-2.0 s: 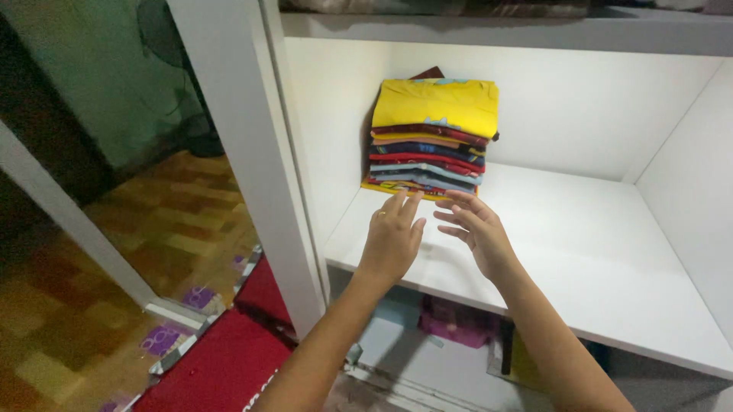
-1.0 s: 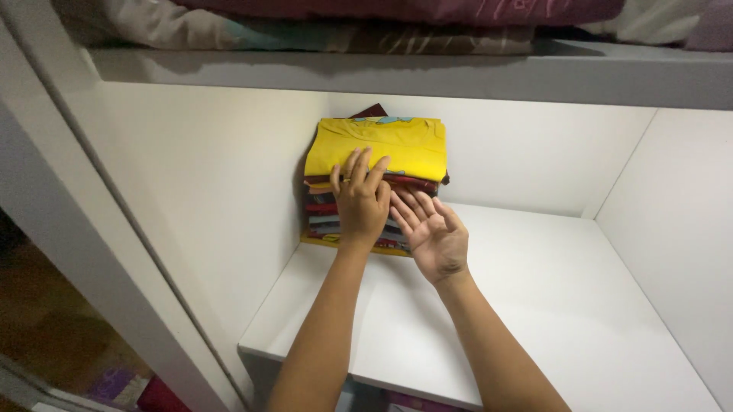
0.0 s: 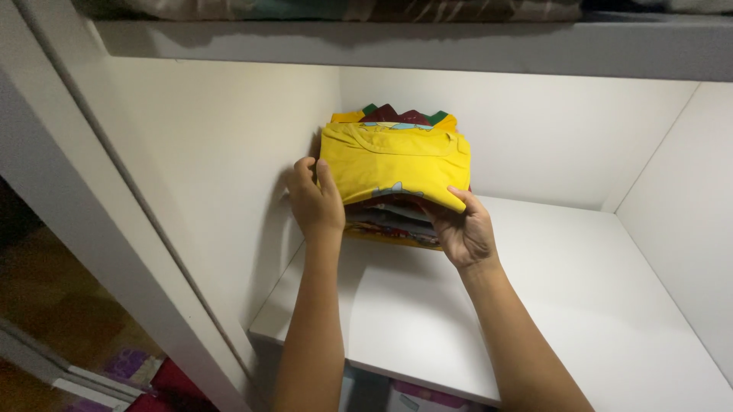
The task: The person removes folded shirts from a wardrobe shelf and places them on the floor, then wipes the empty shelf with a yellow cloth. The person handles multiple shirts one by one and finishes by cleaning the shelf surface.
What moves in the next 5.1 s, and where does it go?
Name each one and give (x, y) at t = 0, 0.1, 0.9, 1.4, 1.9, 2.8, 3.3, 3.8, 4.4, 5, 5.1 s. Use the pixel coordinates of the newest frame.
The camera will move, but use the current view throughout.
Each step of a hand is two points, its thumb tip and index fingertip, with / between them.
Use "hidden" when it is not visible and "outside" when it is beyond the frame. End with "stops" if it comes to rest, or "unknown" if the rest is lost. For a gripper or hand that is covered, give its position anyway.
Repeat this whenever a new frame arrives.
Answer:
folded yellow T-shirt with maroon shirt: (395, 164) (395, 164) (404, 229) (411, 338) (363, 408) outside outside outside outside outside outside
left hand: (323, 162)/(313, 160) (330, 165)/(319, 167) (346, 222)/(350, 206) (323, 351)/(330, 315) outside/(261, 400) outside outside outside outside outside outside
right hand: (453, 187)/(439, 175) (453, 188)/(438, 175) (476, 244)/(451, 231) (492, 376)/(465, 362) outside outside outside outside outside outside outside

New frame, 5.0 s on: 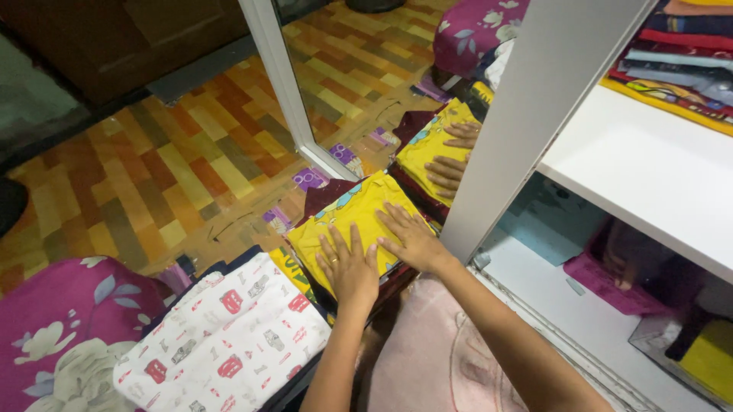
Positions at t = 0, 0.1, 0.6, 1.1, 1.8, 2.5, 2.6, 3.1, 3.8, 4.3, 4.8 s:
folded yellow T-shirt with maroon shirt: (356, 228) (354, 226) (352, 205) stops
folded yellow green-collared jersey with peach shirt: outside outside outside outside outside outside outside (732, 14) (722, 27) (714, 59) (706, 88)
left hand: (374, 245)/(352, 224) (373, 245)/(351, 223) (387, 236)/(368, 217) (535, 218)/(529, 190) outside outside outside outside outside outside/(708, 6) outside
right hand: (380, 243)/(378, 212) (383, 244)/(382, 213) (409, 232)/(408, 208) (569, 204)/(544, 183) outside outside outside outside outside outside outside

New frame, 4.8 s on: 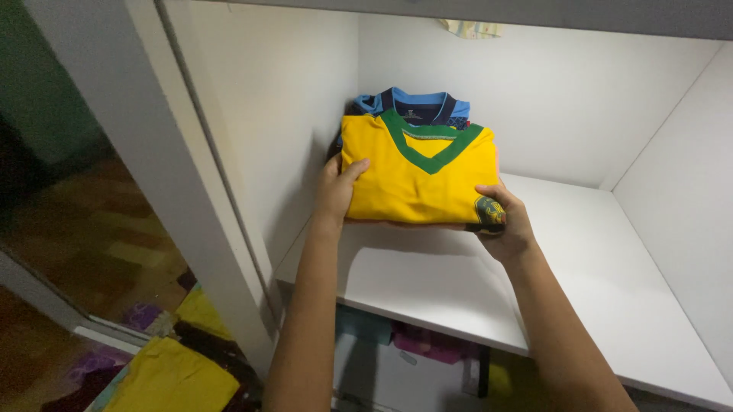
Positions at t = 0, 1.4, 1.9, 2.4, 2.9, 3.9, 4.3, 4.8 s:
folded yellow green-collared jersey with peach shirt: (419, 172) outside outside (180, 410) outside (175, 409) (168, 409) (151, 385)
left hand: (367, 159)/(364, 147) outside outside outside outside outside outside outside
right hand: (483, 186)/(472, 167) outside (181, 410)/(178, 381) (206, 392)/(206, 371) (191, 406)/(195, 372) outside/(151, 407) outside/(167, 402) outside/(179, 407)

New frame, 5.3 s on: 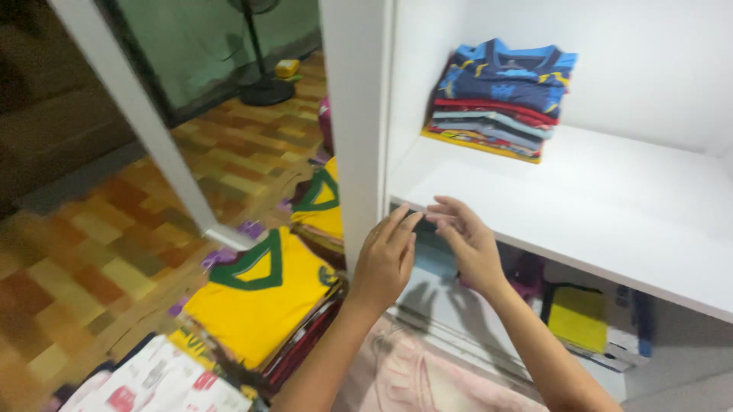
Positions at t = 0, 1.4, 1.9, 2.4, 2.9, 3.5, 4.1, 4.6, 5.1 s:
folded navy jersey with red shirt: (506, 78) (510, 70) (510, 72) (512, 71) (519, 89) (519, 124) (531, 201) (531, 210) (526, 204)
left hand: (412, 238)/(415, 214) (537, 93)/(546, 63) (534, 86)/(541, 65) (540, 80)/(546, 55) (563, 66)/(559, 44) (480, 109)/(472, 104) (481, 178)/(471, 155) (527, 181)/(527, 176) (496, 171)/(484, 153)
right hand: (441, 223)/(437, 199) (568, 105)/(546, 101) (581, 95)/(556, 99) (603, 84)/(551, 89) (588, 88)/(571, 84) (600, 127)/(580, 122) (634, 208)/(640, 192) (582, 190)/(577, 177) (604, 199)/(618, 180)

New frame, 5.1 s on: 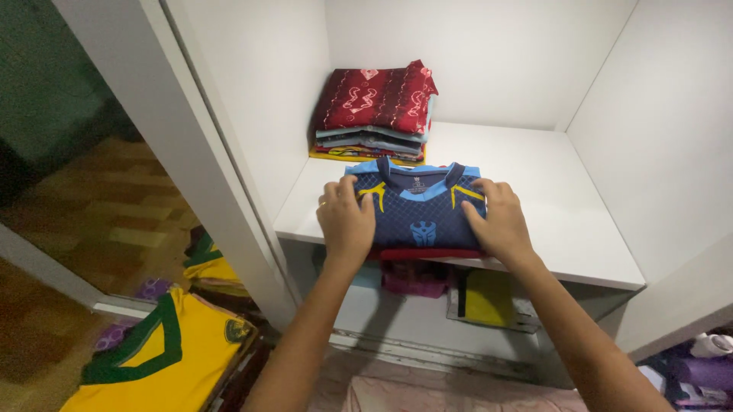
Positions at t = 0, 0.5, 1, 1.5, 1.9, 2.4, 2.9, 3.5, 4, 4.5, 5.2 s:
folded navy jersey with red shirt: (417, 211) (413, 206) (418, 221) (416, 251) (367, 286) (214, 354) (200, 343) (195, 348) (193, 352) (190, 347) (156, 345)
left hand: (369, 196)/(353, 180) (359, 220)/(341, 211) (362, 223)/(362, 227) (350, 261)/(346, 245) (276, 335)/(271, 296) outside (117, 411)/outside outside (152, 376)/(107, 365) (155, 374)/(109, 361) (187, 353)/(145, 325)
right hand: (466, 205)/(474, 185) (462, 219)/(480, 212) (473, 236)/(478, 231) (479, 267)/(464, 258) (421, 316)/(406, 277) (238, 352)/(216, 317) (219, 311)/(208, 287) (218, 317)/(217, 290) (164, 367)/(164, 318) (167, 366)/(170, 315) (211, 339)/(215, 296)

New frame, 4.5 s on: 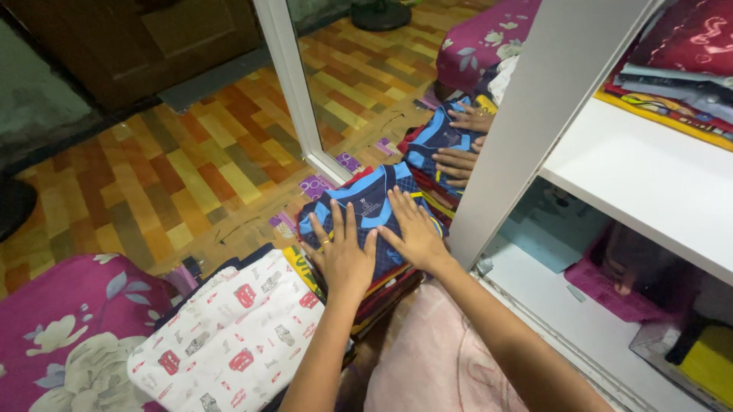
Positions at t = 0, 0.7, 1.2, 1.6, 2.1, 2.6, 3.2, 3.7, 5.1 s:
folded navy jersey with red shirt: (364, 224) (342, 210) stops
folded red patterned shirt with light blue shirt: (689, 40) (689, 40) (689, 40) (689, 40) (696, 43) (703, 49) (716, 56) (695, 70) (679, 187)
left hand: (374, 232)/(349, 204) (428, 231)/(411, 190) (623, 215)/(643, 167) (690, 118)/(718, 68) (721, 74)/outside outside outside (666, 42)/(631, 41) (665, 161)/(664, 123)
right hand: (380, 231)/(393, 191) (447, 230)/(460, 195) (681, 194)/(683, 164) outside outside outside outside outside outside

